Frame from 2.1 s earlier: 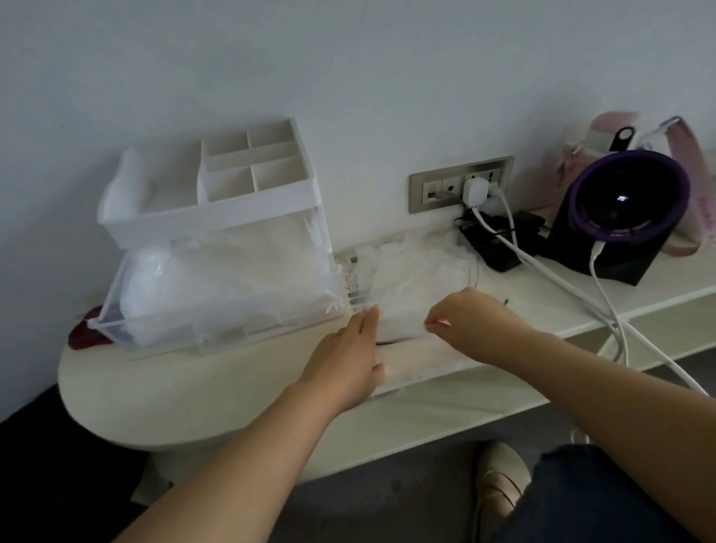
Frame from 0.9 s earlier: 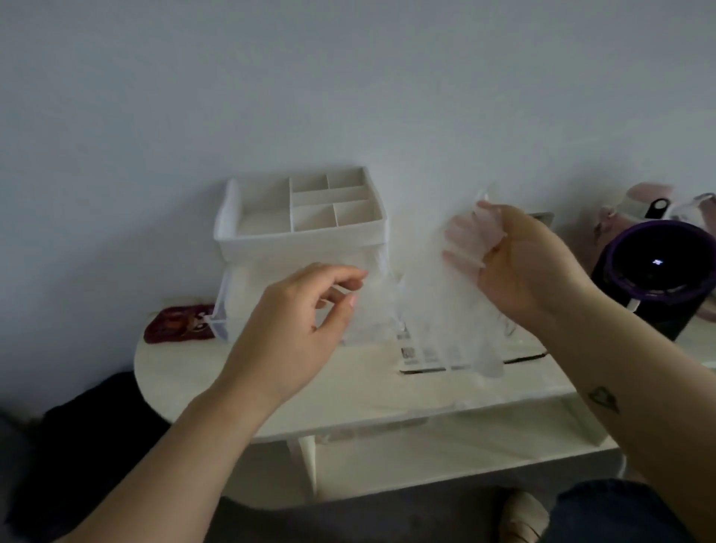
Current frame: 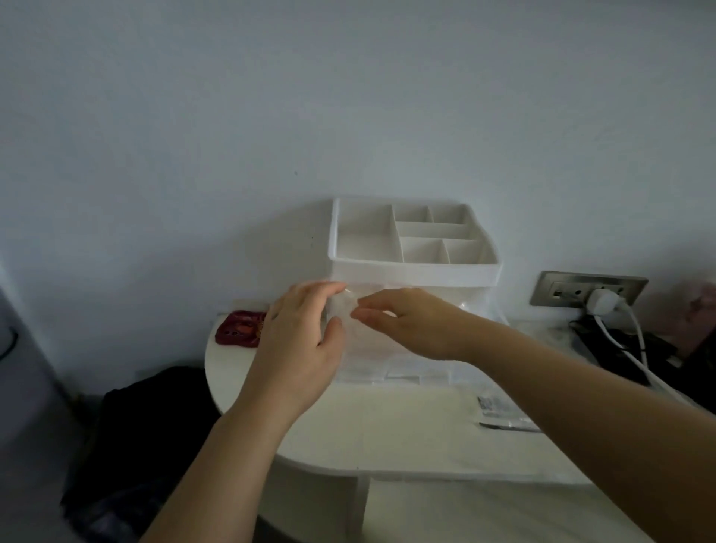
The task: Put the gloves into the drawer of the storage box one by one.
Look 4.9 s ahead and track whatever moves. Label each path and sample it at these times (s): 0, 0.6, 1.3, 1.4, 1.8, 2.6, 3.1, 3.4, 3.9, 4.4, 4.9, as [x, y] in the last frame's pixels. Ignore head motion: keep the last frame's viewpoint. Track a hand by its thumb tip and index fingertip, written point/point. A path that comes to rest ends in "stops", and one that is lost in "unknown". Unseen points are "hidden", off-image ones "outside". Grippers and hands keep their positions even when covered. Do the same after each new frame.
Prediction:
clear plastic glove: [375, 334] [413, 318] [409, 318] [416, 321] hidden hidden hidden hidden hidden hidden hidden
clear plastic glove: hidden hidden hidden hidden hidden hidden [543, 375] [546, 375] [584, 408] [587, 361] [407, 319]
left hand: [337, 313]/[347, 279] [396, 337]/[392, 326] [400, 338]/[381, 320] [410, 330]/[394, 298] [394, 343]/[378, 355] [512, 444]/[518, 435] [507, 443]/[502, 382] [507, 442]/[502, 380] [519, 440]/[510, 384] [450, 336]/[458, 312] [387, 356]/[380, 354]
right hand: [355, 309]/[348, 313] [423, 330]/[424, 316] [415, 327]/[407, 289] [423, 329]/[414, 293] [466, 340]/[448, 327] [553, 447]/[545, 454] [548, 440]/[540, 408] [574, 427]/[555, 430] [604, 396]/[608, 403] [640, 304]/[652, 308] [383, 288]/[394, 300]

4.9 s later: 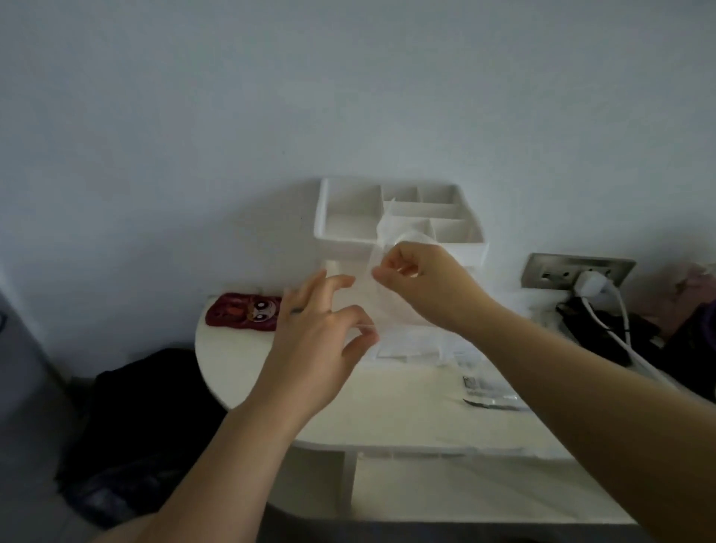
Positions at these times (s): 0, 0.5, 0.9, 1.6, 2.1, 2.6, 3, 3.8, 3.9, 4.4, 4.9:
clear plastic glove: [392, 297] [359, 282] [385, 295] [391, 302] [395, 303] [412, 302] hidden hidden hidden hidden hidden
clear plastic glove: hidden hidden hidden hidden hidden hidden [526, 353] [551, 363] [563, 371] [591, 358] [397, 302]
left hand: [371, 333]/[365, 332] [358, 295]/[341, 285] [354, 282]/[363, 279] [364, 318]/[364, 301] [365, 310]/[370, 299] [515, 387]/[540, 392] [486, 415]/[495, 370] [504, 420]/[502, 357] [504, 421]/[501, 361] [573, 389]/[585, 352] [387, 341]/[360, 272]
right hand: [368, 266]/[379, 278] [348, 304]/[360, 308] [403, 290]/[401, 288] [395, 317]/[412, 316] [403, 319]/[404, 293] [532, 359]/[536, 366] [546, 427]/[523, 388] [555, 388]/[562, 399] [566, 366]/[573, 379] [612, 288]/[601, 282] [384, 245]/[388, 258]

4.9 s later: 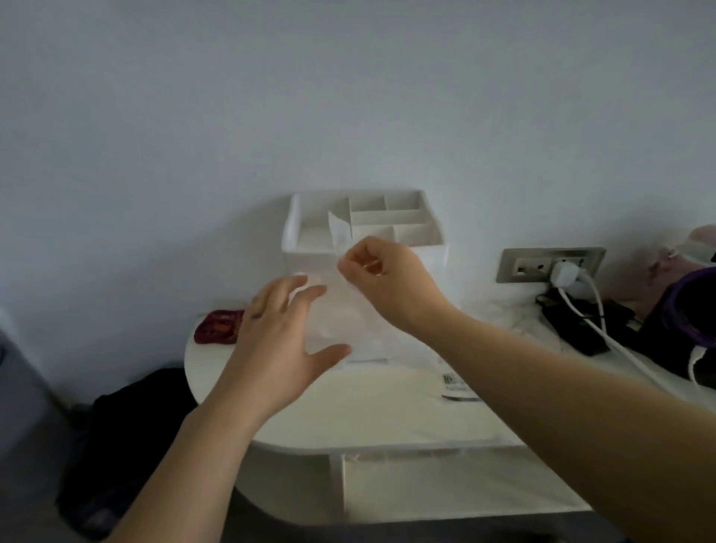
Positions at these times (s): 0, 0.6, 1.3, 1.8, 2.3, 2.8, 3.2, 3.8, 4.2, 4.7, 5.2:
clear plastic glove: [352, 308] [332, 301] [360, 306] [363, 306] [369, 307] hidden hidden hidden hidden hidden hidden
clear plastic glove: hidden hidden hidden hidden hidden [495, 347] [500, 351] [559, 347] [443, 274] [327, 318] [333, 304]
left hand: [349, 345]/[322, 282] [302, 287]/[302, 260] [360, 325]/[347, 311] [353, 330]/[342, 311] [462, 380]/[476, 376] [476, 417]/[468, 368] [480, 418]/[469, 361] [501, 422]/[492, 360] [356, 308]/[366, 288] [294, 299]/[305, 261] [304, 303]/[314, 297]
right hand: [338, 255]/[342, 267] [347, 300]/[364, 312] [356, 312]/[359, 296] [371, 315]/[365, 288] [477, 339]/[496, 353] [515, 418]/[498, 381] [519, 400]/[509, 404] [592, 275]/[561, 272] [427, 217]/[419, 233] [295, 295]/[298, 294] [357, 311]/[354, 298]

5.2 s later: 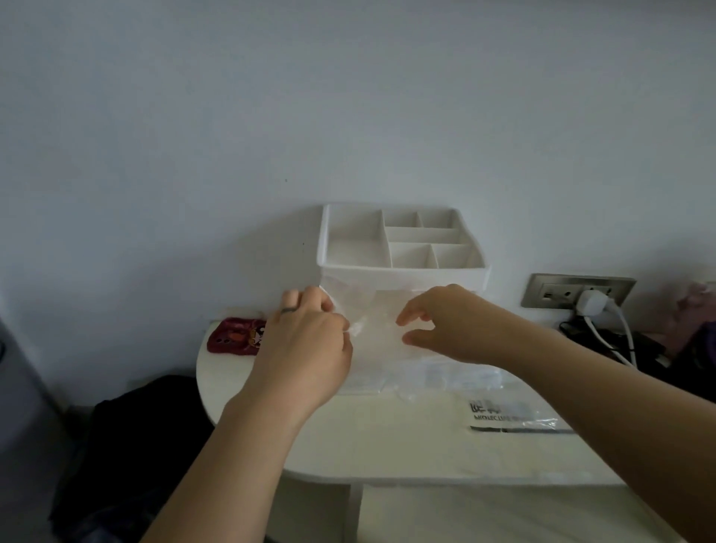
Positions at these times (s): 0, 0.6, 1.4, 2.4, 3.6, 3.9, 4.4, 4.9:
clear plastic glove: [375, 325] [401, 328] [418, 326] hidden hidden hidden hidden hidden
clear plastic glove: hidden hidden hidden [525, 372] [561, 383] [571, 383] [595, 365] [483, 316]
left hand: [345, 322]/[351, 315] [388, 352]/[372, 335] [388, 333]/[372, 312] [511, 444]/[508, 387] [522, 440]/[510, 375] [536, 422]/[516, 367] [560, 314]/[560, 320] [435, 286]/[464, 286]
right hand: [398, 333]/[392, 318] [393, 352]/[390, 329] [443, 327]/[429, 306] [556, 439]/[533, 409] [564, 401]/[586, 418] [610, 343]/[606, 352] [588, 292]/[543, 314] [488, 294]/[439, 302]

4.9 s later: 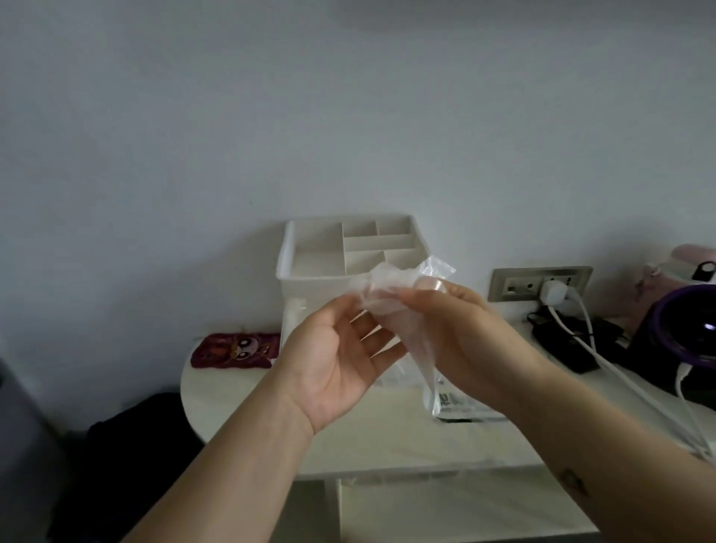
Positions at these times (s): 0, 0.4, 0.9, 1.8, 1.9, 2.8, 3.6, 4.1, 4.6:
clear plastic glove: [408, 313] [454, 307] [384, 306] [377, 329] [379, 330] [375, 324] [432, 297] [409, 286] [399, 257]
left hand: [365, 290]/[397, 288] [332, 283]/[361, 270] [335, 245]/[370, 248] [331, 300]/[337, 282] [369, 330]/[366, 342] [376, 334]/[359, 302] [439, 259]/[420, 247] [390, 226]/[396, 226] [363, 259]/[368, 267]
right hand: [397, 294]/[366, 304] [522, 238]/[531, 230] [400, 336]/[383, 283] [408, 282]/[407, 277] [402, 287]/[405, 277] [380, 339]/[392, 315] [432, 212]/[410, 194] [421, 247]/[418, 219] [421, 173]/[412, 182]

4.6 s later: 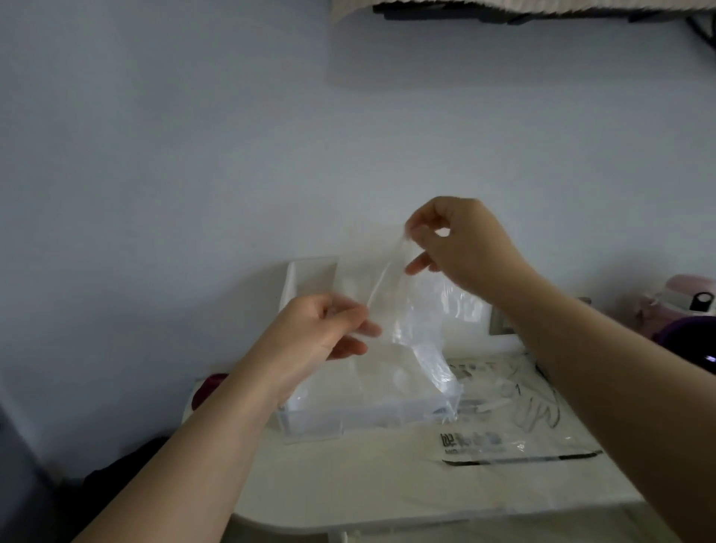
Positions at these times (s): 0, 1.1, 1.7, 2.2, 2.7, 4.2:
clear plastic glove: [397, 302] [335, 365] [340, 372] [365, 373] [368, 375] hidden
left hand: [363, 306]/[367, 314] [305, 342]/[300, 324] [309, 341]/[298, 315] [358, 398]/[348, 374] [339, 399]/[354, 369] [474, 480]/[464, 425]
right hand: [415, 224]/[407, 232] [353, 369]/[353, 339] [360, 394]/[354, 347] [373, 381]/[378, 351] [376, 400]/[364, 354] [504, 482]/[487, 459]

